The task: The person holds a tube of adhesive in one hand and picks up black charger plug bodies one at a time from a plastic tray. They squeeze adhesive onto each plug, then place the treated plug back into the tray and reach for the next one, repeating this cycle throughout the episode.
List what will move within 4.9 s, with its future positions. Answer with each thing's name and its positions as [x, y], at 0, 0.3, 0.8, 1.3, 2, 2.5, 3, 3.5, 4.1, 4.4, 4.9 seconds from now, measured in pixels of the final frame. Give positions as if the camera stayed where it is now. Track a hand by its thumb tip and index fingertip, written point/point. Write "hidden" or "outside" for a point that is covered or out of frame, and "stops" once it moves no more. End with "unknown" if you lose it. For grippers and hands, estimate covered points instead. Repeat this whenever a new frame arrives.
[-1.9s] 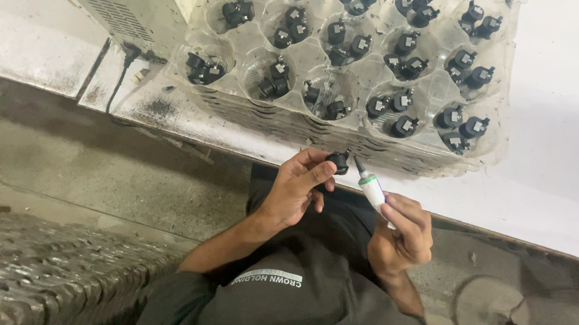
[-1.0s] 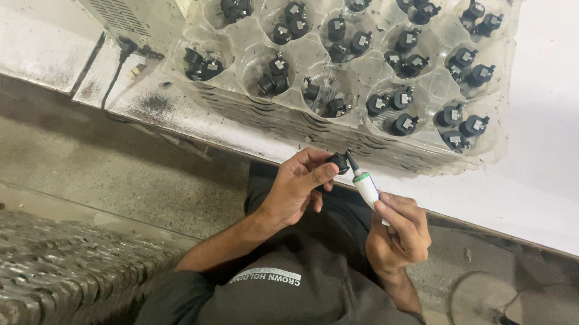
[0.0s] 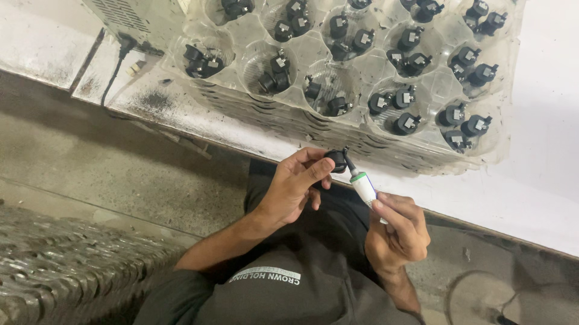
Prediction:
white adhesive tube: [363, 187] [362, 188] [374, 184] [412, 189] [446, 184] [433, 192] [417, 211] [409, 199] [366, 192] stops
black plug body: [336, 161] [334, 160] [318, 125] [344, 89] stops
black plug body: [312, 89] [312, 89] [312, 89] [319, 88] [327, 86] [358, 131] [366, 158] [372, 183] [341, 148] stops
left hand: [326, 164]/[330, 157] [321, 159]/[327, 158] [314, 139]/[316, 116] [340, 90]/[338, 88] [332, 99]/[338, 78] [359, 143]/[370, 122] [393, 245]/[398, 225] [365, 195]/[370, 172] [330, 160]/[338, 134] stops
right hand: [372, 203]/[378, 202] [373, 206]/[377, 202] [383, 198]/[389, 196] [420, 206]/[429, 204] [455, 205]/[469, 196] [432, 209]/[459, 198] [408, 223]/[427, 230] [408, 212]/[424, 214] [371, 208]/[378, 205] stops

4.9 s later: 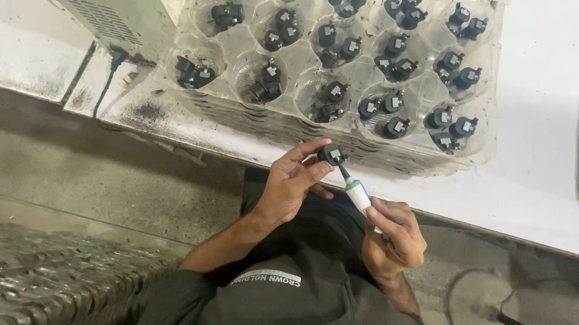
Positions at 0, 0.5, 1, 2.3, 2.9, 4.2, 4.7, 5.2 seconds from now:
white adhesive tube: [359, 197] [358, 199] [362, 198] [364, 196] [395, 185] [425, 183] [410, 200] [404, 197]
black plug body: [330, 154] [333, 162] [334, 166] [335, 168] [312, 94] [309, 90] stops
black plug body: [328, 112] [328, 112] [328, 112] [328, 112] [328, 112] [328, 112] [334, 133] [340, 153]
left hand: [323, 168]/[328, 143] [323, 171]/[330, 154] [325, 172]/[323, 166] [327, 174]/[326, 166] [317, 105]/[314, 90] [343, 112]/[340, 104] [385, 223]/[386, 213] [381, 226]/[387, 212]
right hand: [365, 210]/[371, 208] [367, 214]/[369, 210] [370, 213]/[373, 211] [372, 210]/[377, 208] [401, 200]/[407, 198] [428, 202]/[441, 201] [413, 216]/[433, 220] [411, 212]/[424, 213]

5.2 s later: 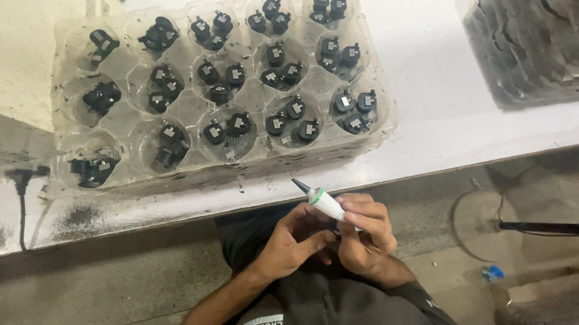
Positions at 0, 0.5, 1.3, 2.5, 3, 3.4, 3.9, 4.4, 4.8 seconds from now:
white adhesive tube: [327, 205] [315, 209] [290, 216] [297, 215] [292, 214] [291, 215] [287, 219] [299, 208] [309, 202]
black plug body: [269, 179] [284, 193] [261, 181] [272, 191] [274, 193] [274, 193] [265, 192] [236, 144] [236, 147]
left hand: [326, 237]/[327, 219] [273, 208]/[276, 182] [243, 208]/[241, 179] [249, 209]/[252, 200] [250, 211]/[254, 204] [251, 211]/[255, 204] [234, 210]/[243, 206] [225, 172]/[215, 168] [113, 209]/[111, 204]
right hand: [342, 214]/[348, 215] [330, 217]/[334, 218] [309, 223]/[305, 224] [314, 222]/[312, 227] [309, 220]/[308, 225] [308, 220]/[307, 224] [304, 222]/[302, 226] [316, 214]/[317, 217] [324, 210]/[329, 209]

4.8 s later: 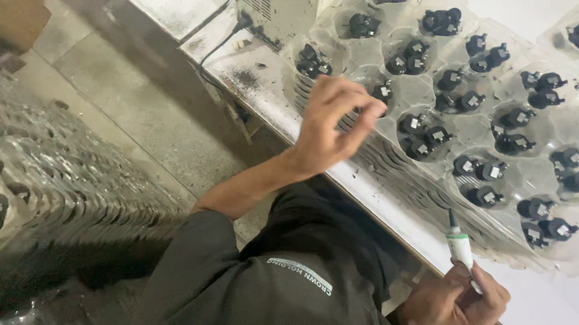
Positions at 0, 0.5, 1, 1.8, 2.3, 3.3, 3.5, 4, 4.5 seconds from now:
white adhesive tube: [460, 250] [468, 242] [466, 247] [503, 263] [476, 255] [470, 248] [472, 252] [435, 241] [439, 232]
clear nozzle cap: hidden hidden hidden hidden [325, 163] [399, 201] [420, 212] [413, 185] [422, 203]
left hand: [374, 112]/[371, 107] [272, 62]/[270, 48] [268, 63]/[268, 51] [274, 70]/[270, 61] [323, 156]/[325, 142] [418, 266]/[429, 265] [417, 215]/[424, 212] [412, 190]/[418, 188] [423, 213]/[431, 209]
right hand: [467, 268]/[478, 274] [479, 245]/[477, 238] [478, 265]/[486, 259] [506, 285]/[524, 283] [470, 273]/[493, 274] [463, 262]/[475, 267] [467, 268]/[480, 272] [438, 256]/[450, 260] [440, 249]/[453, 244]

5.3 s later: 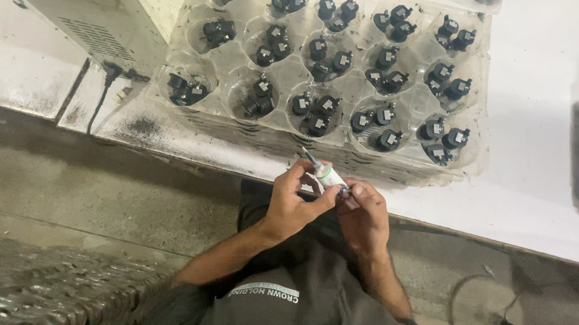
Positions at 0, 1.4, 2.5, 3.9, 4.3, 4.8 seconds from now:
white adhesive tube: [331, 180] [341, 190] [334, 183] [351, 193] stops
clear nozzle cap: [311, 159] [317, 184] [316, 167] [352, 187] [358, 175] [355, 174]
left hand: [336, 191]/[329, 166] [358, 196]/[350, 177] [345, 193]/[342, 175] [346, 200]/[347, 191] [348, 205]/[349, 200] [353, 206]/[344, 203]
right hand: [360, 188]/[348, 181] [346, 197]/[343, 187] [345, 197]/[346, 189] [352, 198]/[351, 195] [352, 205]/[350, 199] [355, 207]/[356, 202]

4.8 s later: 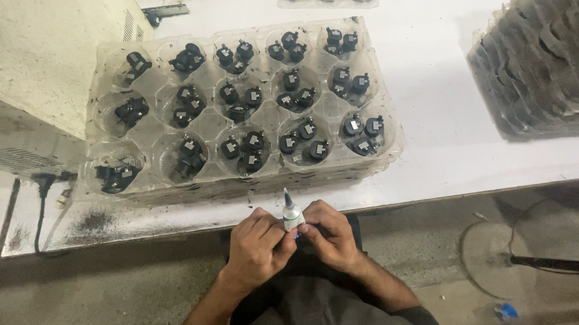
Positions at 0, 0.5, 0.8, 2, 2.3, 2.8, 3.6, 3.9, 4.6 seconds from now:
white adhesive tube: [293, 219] [292, 220] [296, 215] [287, 201] [296, 209] [293, 205] [295, 191] [280, 194] [295, 188]
clear nozzle cap: [288, 199] [283, 196] [285, 203] [286, 176] [294, 186] [289, 189] [295, 167] [269, 167] [292, 169]
left hand: [294, 230]/[285, 230] [295, 230]/[288, 234] [298, 226]/[290, 224] [288, 216]/[287, 214] [296, 221]/[297, 218] [289, 216]/[288, 208] [292, 210]/[282, 202] [281, 198]/[280, 178] [300, 200]/[291, 179]
right hand: [301, 227]/[300, 223] [302, 231]/[300, 227] [307, 220]/[306, 216] [300, 220]/[297, 211] [307, 222]/[303, 214] [303, 211]/[304, 205] [304, 201]/[305, 199] [299, 206]/[297, 200] [320, 220]/[294, 205]

